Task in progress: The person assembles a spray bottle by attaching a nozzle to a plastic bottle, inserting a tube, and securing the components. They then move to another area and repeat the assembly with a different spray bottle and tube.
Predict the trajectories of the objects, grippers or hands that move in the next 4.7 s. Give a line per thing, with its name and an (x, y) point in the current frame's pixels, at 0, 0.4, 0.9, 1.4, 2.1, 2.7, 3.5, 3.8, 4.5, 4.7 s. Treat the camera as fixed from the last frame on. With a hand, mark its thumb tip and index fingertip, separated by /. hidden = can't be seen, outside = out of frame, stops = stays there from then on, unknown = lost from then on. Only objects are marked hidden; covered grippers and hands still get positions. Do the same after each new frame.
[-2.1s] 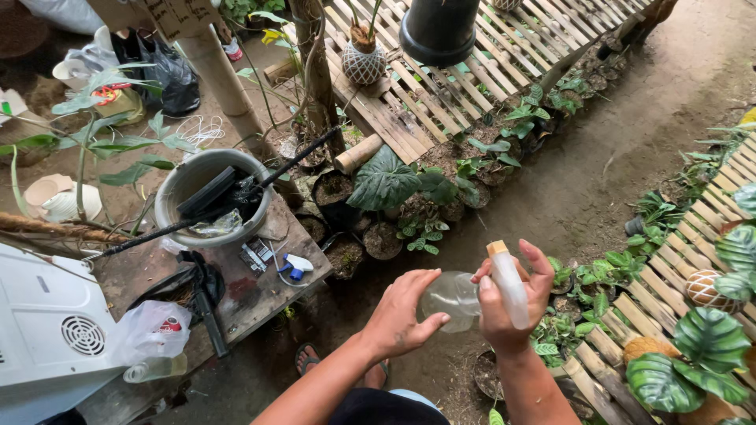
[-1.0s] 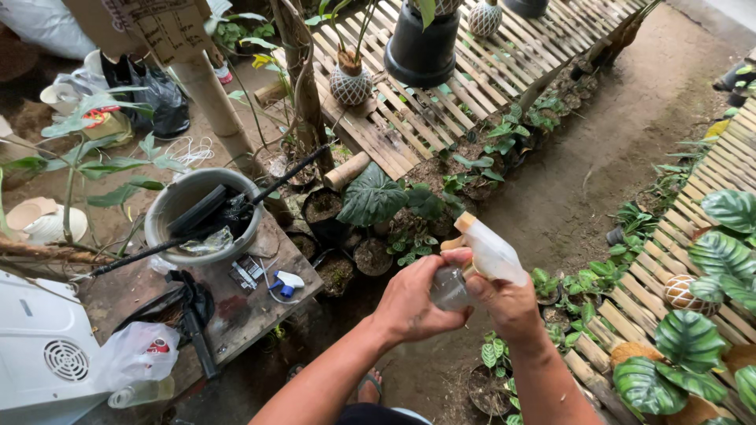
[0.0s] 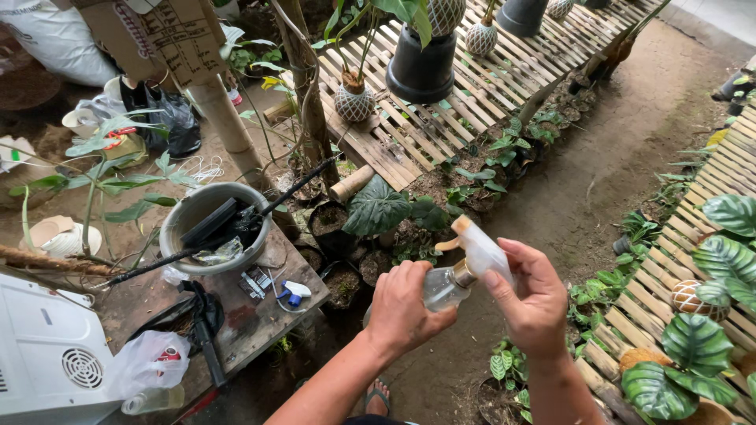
clear plastic bottle: (432, 292) (431, 301) (425, 294) (410, 312) (353, 337) (357, 316) (362, 311) (364, 302) (375, 290) (381, 286)
white spray head with tan nozzle and tube: (481, 251) (467, 261) (471, 252) (446, 279) (368, 301) (378, 291) (374, 287) (372, 278) (380, 256) (382, 253)
left hand: (449, 308)/(428, 266) (447, 322)/(427, 287) (445, 308)/(421, 273) (428, 332)/(404, 287) (366, 356)/(346, 318) (376, 334)/(354, 298) (381, 323)/(358, 287) (383, 311)/(359, 280) (391, 303)/(367, 273) (393, 300)/(371, 271)
right hand: (488, 274)/(495, 246) (482, 280)/(480, 254) (482, 274)/(485, 250) (434, 314)/(426, 274) (358, 328)/(360, 298) (359, 313)/(369, 292) (358, 310)/(376, 288) (360, 299)/(374, 277) (371, 282)/(386, 262) (371, 279)/(384, 257)

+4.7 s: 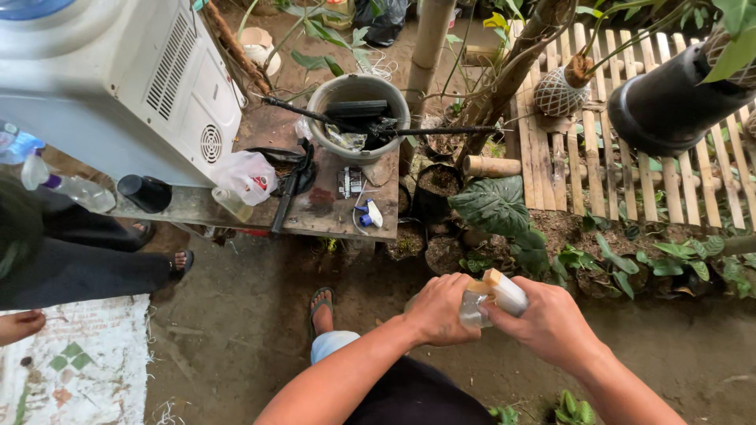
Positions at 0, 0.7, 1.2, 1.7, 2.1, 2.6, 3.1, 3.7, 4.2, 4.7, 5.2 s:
clear plastic bottle: (470, 311) (457, 301) (427, 286) (409, 277) (400, 272) (411, 272) (410, 284) (404, 293) (407, 280) (407, 283) (401, 282)
white spray head with tan nozzle and tube: (504, 292) (493, 294) (425, 292) (418, 282) (416, 266) (433, 278) (432, 283) (432, 290) (426, 276) (425, 278) (419, 285)
left hand: (474, 330)/(469, 291) (471, 306)/(466, 274) (414, 297)/(423, 282) (407, 281)/(423, 274) (399, 279)/(418, 273) (405, 283)/(418, 264) (406, 292)/(417, 275) (404, 295)/(419, 292) (403, 294)/(417, 266) (409, 297)/(418, 272) (413, 262)/(424, 266)
right hand: (482, 308)/(501, 294) (463, 301)/(473, 280) (410, 284)/(408, 284) (417, 269)/(412, 265) (405, 264)/(406, 254) (427, 269)/(430, 267) (425, 278)/(433, 270) (424, 283)/(427, 276) (419, 274)/(428, 265) (419, 272)/(424, 267) (411, 283)/(422, 270)

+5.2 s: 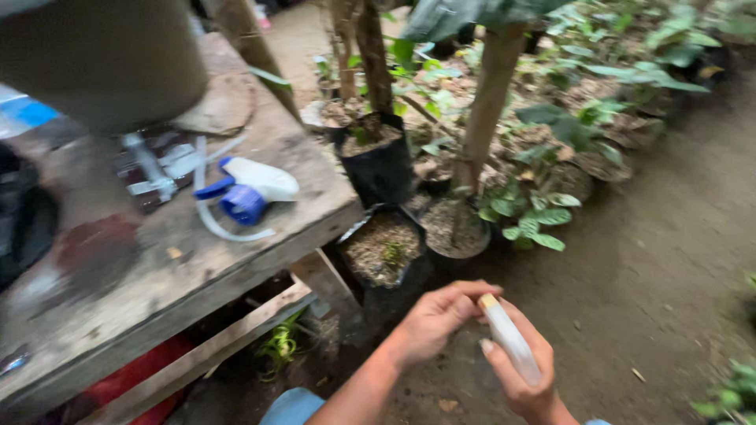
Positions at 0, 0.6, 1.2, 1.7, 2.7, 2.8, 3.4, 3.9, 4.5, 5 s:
clear plastic bottle: (469, 360) (479, 377) (483, 380) (492, 387) hidden hidden hidden (465, 383) (470, 389) (485, 372)
white spray head with tan nozzle and tube: (510, 339) (516, 353) (522, 351) (536, 364) (457, 360) (455, 359) (464, 353) (498, 346) (510, 359) (535, 336)
left hand: (468, 299)/(491, 291) (492, 315)/(507, 315) (501, 307)/(515, 312) (512, 323)/(528, 328) (436, 324)/(442, 314) (431, 324)/(437, 316) (438, 321)/(440, 313) (474, 310)/(470, 292) (493, 320)/(492, 308) (485, 412)/(482, 316)
right hand: (490, 346)/(490, 302) (499, 359)/(501, 318) (503, 357)/(508, 313) (512, 370)/(509, 335) (445, 371)/(442, 328) (440, 367)/(437, 343) (450, 365)/(442, 339) (481, 354)/(485, 317) (489, 364)/(487, 332) (516, 342)/(521, 298)

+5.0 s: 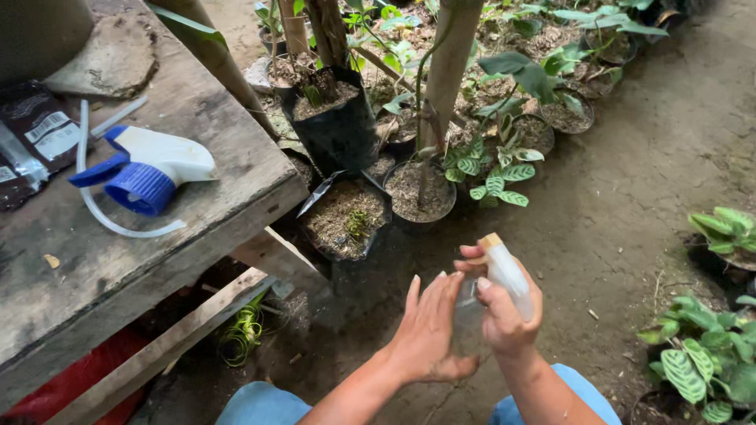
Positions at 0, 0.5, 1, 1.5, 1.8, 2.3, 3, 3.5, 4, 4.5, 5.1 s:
clear plastic bottle: (469, 321) (448, 311) (468, 360) (434, 386) (436, 365) (444, 339) (404, 306) (421, 334) (421, 344) (422, 347) (418, 364)
white spray head with tan nozzle and tube: (507, 275) (480, 262) (505, 296) (485, 305) (448, 275) (481, 287) (412, 249) (432, 270) (430, 278) (447, 292) (413, 274)
left hand: (475, 357)/(455, 270) (464, 318)/(443, 279) (486, 377)/(483, 289) (446, 399)/(468, 371) (459, 361)/(459, 322) (456, 363)/(451, 294) (422, 317)/(393, 287) (441, 348)/(414, 278) (439, 364)/(430, 315) (436, 364)/(424, 297) (428, 382)/(437, 333)
right hand: (491, 286)/(487, 244) (442, 279)/(440, 262) (472, 327)/(457, 281) (474, 359)/(430, 319) (441, 308)/(421, 281) (438, 314)/(428, 309) (415, 287)/(395, 257) (405, 304)/(395, 290) (414, 316)/(391, 283) (411, 326)/(414, 317) (442, 320)/(376, 292)

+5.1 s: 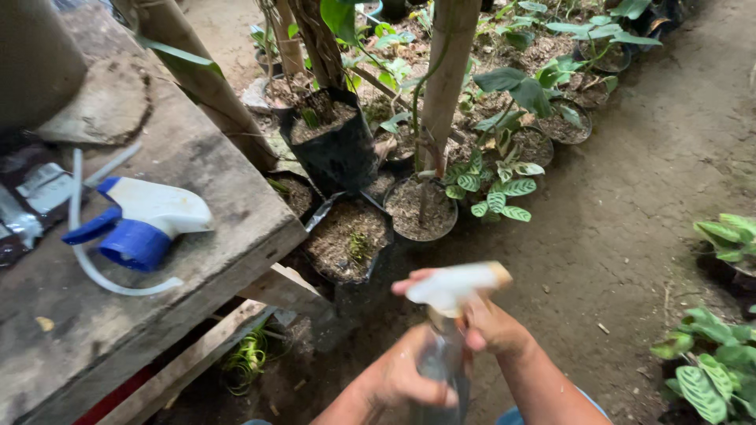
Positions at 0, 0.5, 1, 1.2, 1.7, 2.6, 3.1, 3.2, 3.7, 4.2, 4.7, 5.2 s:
clear plastic bottle: (438, 375) (437, 348) (422, 375) (423, 372) (420, 338) hidden hidden hidden hidden hidden hidden (431, 392)
white spray head with tan nozzle and tube: (455, 286) (447, 255) (418, 294) (410, 295) (400, 275) (380, 305) (368, 312) (372, 315) (371, 329) (365, 332) (398, 298) (431, 312)
left hand: (444, 396)/(464, 350) (447, 348)/(443, 287) (443, 340)/(440, 336) (442, 326)/(441, 325) (428, 278)/(420, 281) (417, 320)/(407, 314) (408, 325)/(398, 324) (402, 318)/(390, 316) (405, 370)/(399, 358) (405, 359)/(392, 360) (430, 299)/(422, 305) (456, 355)/(446, 351)
right hand: (476, 341)/(411, 292) (427, 374)/(414, 306) (434, 419)/(413, 314) (431, 415)/(408, 309) (400, 324)/(416, 299) (378, 345)/(396, 307) (380, 346)/(374, 323) (386, 332)/(384, 310) (388, 365)/(377, 341) (384, 368)/(382, 337) (394, 319)/(410, 304) (432, 390)/(413, 305)

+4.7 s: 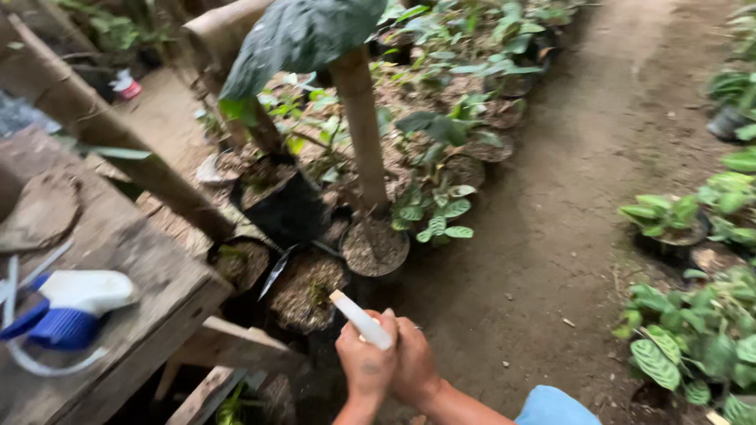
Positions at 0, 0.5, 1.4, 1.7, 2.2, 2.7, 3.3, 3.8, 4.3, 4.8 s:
clear plastic bottle: hidden (411, 395) (395, 335) (391, 319) (431, 297) (444, 300) (439, 297) (433, 295) (422, 293) (409, 307)
white spray head with tan nozzle and tube: (361, 320) (384, 319) (390, 270) (329, 273) (328, 264) (360, 257) (366, 264) (382, 269) (379, 265) (401, 275)
left hand: (391, 310)/(386, 318) (416, 349)/(408, 350) (416, 283)/(403, 270) (366, 278)/(345, 258) (373, 276)/(348, 231) (381, 276)/(386, 264) (387, 283)/(387, 273) (399, 289)/(396, 272) (395, 289)/(391, 275) (405, 306)/(399, 281)
right hand: (368, 342)/(378, 322) (412, 393)/(376, 321) (403, 291)/(394, 276) (379, 324)/(385, 302) (417, 299)/(434, 276) (435, 302)/(450, 285) (432, 297)/(445, 277) (429, 289)/(441, 263) (422, 284)/(442, 251) (436, 260)/(423, 252)

